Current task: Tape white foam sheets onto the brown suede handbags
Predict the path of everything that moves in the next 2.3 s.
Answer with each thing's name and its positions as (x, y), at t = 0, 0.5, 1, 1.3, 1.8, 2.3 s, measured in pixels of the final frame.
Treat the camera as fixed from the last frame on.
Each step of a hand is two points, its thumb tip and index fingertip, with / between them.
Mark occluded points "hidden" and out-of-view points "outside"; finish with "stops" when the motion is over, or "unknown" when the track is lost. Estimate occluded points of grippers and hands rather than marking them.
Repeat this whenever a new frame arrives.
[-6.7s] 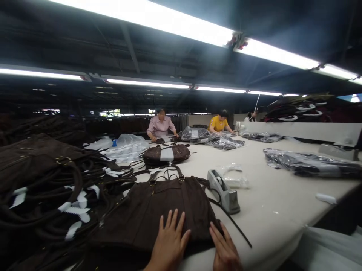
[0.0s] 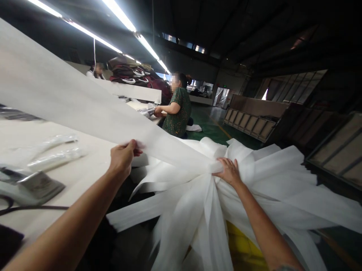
white foam sheet: (96, 113) (15, 123) hidden hidden hidden outside

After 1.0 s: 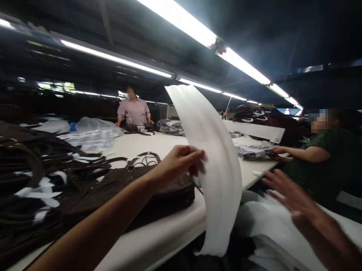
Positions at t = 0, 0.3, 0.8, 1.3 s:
white foam sheet: (214, 154) (192, 181) (170, 173) (182, 193)
left hand: (207, 150)/(204, 161) (173, 195)/(174, 198) (136, 205)/(148, 193) (135, 223)/(154, 201)

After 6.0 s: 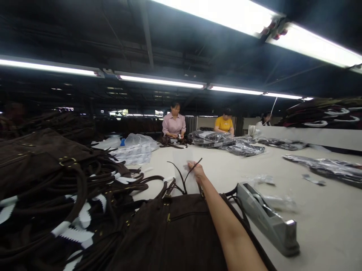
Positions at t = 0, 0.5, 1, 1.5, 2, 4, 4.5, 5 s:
brown suede handbag: (184, 233) (184, 233) (184, 233) (184, 233) (184, 233) (184, 233) (184, 233) (190, 243)
white foam sheet: (192, 179) (188, 170) (184, 216) (189, 237) (192, 245) (198, 251) (195, 233) (197, 241)
right hand: (186, 163)/(186, 164) (192, 161)/(192, 163) (194, 219)/(194, 216) (211, 270)/(192, 255) (213, 270)/(196, 257) unknown

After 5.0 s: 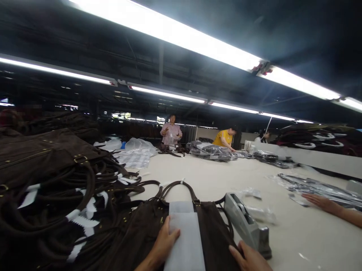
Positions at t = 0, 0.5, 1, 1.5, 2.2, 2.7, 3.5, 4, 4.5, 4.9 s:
brown suede handbag: (178, 241) (186, 250) (201, 240) (207, 246) (189, 244) (186, 260) (188, 255) stops
white foam sheet: (185, 239) (185, 247) (188, 237) (188, 238) (186, 244) (184, 261) (182, 263) (182, 258) stops
left hand: (181, 229)/(178, 217) (182, 228)/(177, 218) (186, 229)/(177, 220) (187, 231)/(178, 220) (184, 232)/(178, 220) (180, 230)/(173, 216) (177, 224)/(170, 213) stops

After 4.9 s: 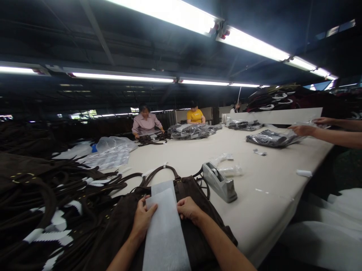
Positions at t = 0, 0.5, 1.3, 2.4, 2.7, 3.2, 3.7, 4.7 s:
piece of clear tape: hidden hidden hidden hidden hidden (219, 172) (234, 187) (167, 198)
left hand: (157, 203)/(150, 196) (163, 201)/(155, 192) (162, 205)/(155, 194) (171, 213)/(170, 197) (172, 214)/(171, 196) (172, 214)/(169, 196) (172, 213)/(169, 195) (170, 218)/(162, 193)
right hand: (175, 212)/(176, 213) (180, 221)/(183, 217) (182, 202)/(177, 203) (175, 208)/(166, 202) (215, 170)/(215, 169) (221, 174)/(223, 177) (233, 185)/(236, 191) (168, 189)/(168, 191)

